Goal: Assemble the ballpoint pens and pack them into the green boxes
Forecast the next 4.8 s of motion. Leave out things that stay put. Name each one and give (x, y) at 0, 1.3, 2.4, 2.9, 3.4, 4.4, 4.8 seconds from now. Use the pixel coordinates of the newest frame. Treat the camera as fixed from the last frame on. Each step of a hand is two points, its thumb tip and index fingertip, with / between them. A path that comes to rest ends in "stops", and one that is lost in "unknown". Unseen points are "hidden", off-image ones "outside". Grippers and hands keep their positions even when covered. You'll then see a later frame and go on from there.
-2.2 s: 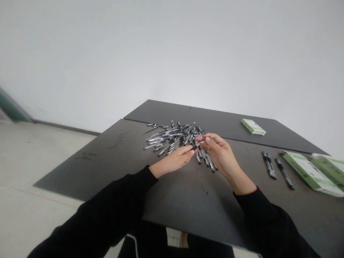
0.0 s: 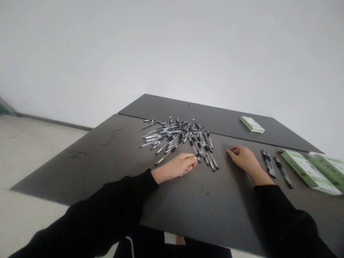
clear pen barrel with black grip: (192, 159) (192, 154) (196, 161) (182, 150) (182, 150) (194, 156) (195, 158)
thin ink refill: hidden (207, 125) (215, 145) hidden hidden hidden hidden
silver pen tip: hidden hidden hidden hidden (195, 138) (209, 149) (208, 151)
left hand: (198, 158)/(193, 166) (196, 154)/(194, 162) (201, 160)/(201, 169) (188, 143)/(190, 151) (187, 144)/(190, 152) (199, 157)/(197, 165) (200, 157)/(198, 166)
right hand: (229, 150)/(231, 151) (207, 118)/(208, 125) (213, 143)/(212, 149) (205, 140)/(199, 140) (197, 139)/(195, 139) (210, 149)/(210, 150) (208, 151)/(207, 151)

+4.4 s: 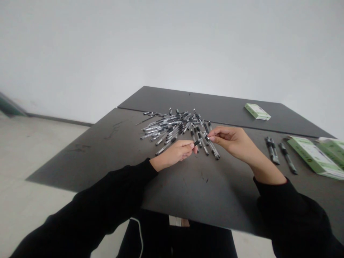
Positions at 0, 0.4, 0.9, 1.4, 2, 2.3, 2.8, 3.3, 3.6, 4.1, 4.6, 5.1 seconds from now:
silver pen tip: (207, 138) (206, 139) (208, 139) (207, 146) (203, 144) (205, 142) (211, 136) (211, 134) (210, 136) (210, 136) (207, 133) (205, 134)
left hand: (197, 145)/(196, 153) (198, 145)/(196, 155) (198, 146)/(196, 155) (198, 150)/(198, 157) (200, 150)/(197, 151) (197, 150)/(197, 157) (200, 146)/(203, 160) (195, 138)/(194, 148) (195, 137)/(193, 146) (196, 142)/(198, 150) (194, 140)/(192, 149) (191, 140)/(192, 147)
right hand: (208, 137)/(208, 139) (206, 139)/(206, 140) (208, 139)/(208, 140) (207, 146)/(206, 147) (203, 144)/(203, 143) (202, 142)/(199, 142) (210, 135)/(205, 137) (210, 134)/(206, 133) (209, 135)/(204, 133) (209, 136)/(205, 135) (212, 134)/(210, 133) (234, 138)/(232, 137)

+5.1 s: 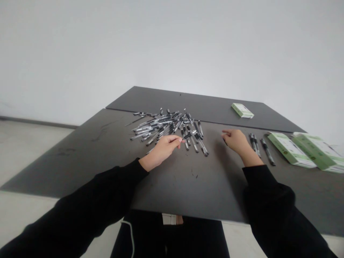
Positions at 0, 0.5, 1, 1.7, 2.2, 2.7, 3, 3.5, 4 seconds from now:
clear pen barrel with black grip: (181, 140) (186, 143) (187, 144) (186, 140) (235, 128) (251, 139) (257, 143) stops
clear pen cap with black clip: (225, 138) (205, 131) (203, 132) (196, 134) (246, 112) hidden hidden hidden (253, 135)
silver pen tip: (193, 132) (199, 137) (199, 138) hidden hidden hidden hidden hidden hidden
capped black ballpoint pen: (253, 145) (253, 145) (253, 145) (253, 145) (253, 145) (253, 145) (253, 145) (251, 141) (246, 142)
left hand: (181, 139)/(182, 146) (185, 143)/(185, 150) (185, 144)/(185, 151) (184, 141)/(184, 148) (191, 148)/(192, 156) (192, 155)/(191, 162) stops
right hand: (222, 136)/(220, 135) (209, 125)/(209, 126) (206, 126)/(205, 127) (199, 132)/(198, 131) (235, 116)/(227, 124) unknown

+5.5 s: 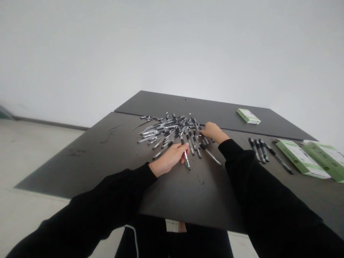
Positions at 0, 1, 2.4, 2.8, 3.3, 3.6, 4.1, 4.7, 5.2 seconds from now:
clear pen barrel with black grip: (185, 156) (188, 162) (194, 153) (186, 150) (186, 146) (186, 146) (190, 150) stops
silver pen tip: hidden hidden hidden hidden hidden (201, 135) (211, 133) (199, 144) (200, 143)
clear pen barrel with black grip: (205, 129) (220, 142) hidden (217, 134) stops
left hand: (188, 144)/(188, 154) (197, 151)/(195, 160) (197, 150)/(198, 157) (190, 143)/(195, 148) (188, 145)/(191, 151) (188, 145)/(191, 151) (194, 150)/(194, 157) (195, 151)/(195, 158) (196, 150)/(196, 153)
right hand: (202, 132)/(205, 131) (219, 141)/(222, 147) (206, 140)/(200, 138) (208, 144)/(201, 143) (206, 134)/(201, 132) (203, 134)/(199, 137) (211, 132)/(209, 128) (199, 141)/(198, 142) (199, 142)/(197, 144)

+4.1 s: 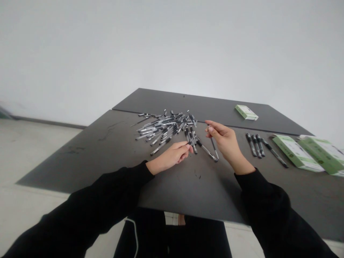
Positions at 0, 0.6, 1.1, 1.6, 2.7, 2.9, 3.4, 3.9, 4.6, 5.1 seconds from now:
clear pen barrel with black grip: (186, 145) (188, 146) (188, 144) (186, 150) (191, 138) (190, 139) (190, 137) (183, 136) (182, 135) (188, 136)
silver pen tip: (207, 129) (195, 140) (196, 139) (197, 138) (206, 132) (206, 133) (205, 132) (197, 128) (198, 127) (202, 132)
clear pen cap with black clip: hidden hidden hidden hidden hidden hidden hidden hidden (198, 137) (211, 127)
left hand: (190, 146)/(191, 153) (191, 146)/(192, 154) (192, 146)/(193, 149) (191, 141)/(188, 146) (183, 138)/(184, 140) (184, 138)/(189, 143) (185, 140)/(188, 144) (182, 138)/(184, 141) (181, 136)/(184, 139) (183, 139)/(185, 142)
right hand: (207, 127)/(205, 124) (195, 137)/(194, 138) (195, 138)/(193, 140) (196, 136)/(195, 138) (204, 131)/(203, 133) (205, 131)/(203, 133) (205, 131)/(204, 131) (212, 144)/(217, 148) (198, 138)/(198, 139) (212, 127)/(209, 126)

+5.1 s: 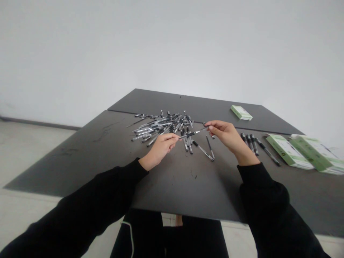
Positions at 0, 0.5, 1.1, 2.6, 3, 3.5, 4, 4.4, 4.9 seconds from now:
clear pen barrel with black grip: (184, 136) (186, 137) (199, 135) (241, 143) stops
clear pen cap with black clip: (207, 128) (202, 132) (208, 126) (237, 136) stops
clear pen barrel with black grip: hidden hidden hidden (213, 128) (175, 139) (173, 146) (182, 149) (182, 149) (170, 142)
thin ink refill: (210, 147) (210, 147) (210, 147) (210, 147) (210, 147) (212, 146) (211, 129) (207, 132) hidden
left hand: (179, 139)/(181, 142) (181, 139)/(181, 143) (191, 143)/(190, 150) (186, 147)/(188, 151) (175, 129)/(179, 137) (181, 136)/(180, 143) (189, 147)/(184, 156) (188, 148)/(184, 158) (178, 134)/(177, 143)
right hand: (207, 127)/(205, 126) (199, 133)/(198, 132) (197, 133)/(193, 140) (214, 130)/(213, 132) (182, 143)/(182, 146) (211, 143)/(212, 146) (212, 123)/(212, 127) (205, 128)/(207, 132) (192, 139)/(192, 135)

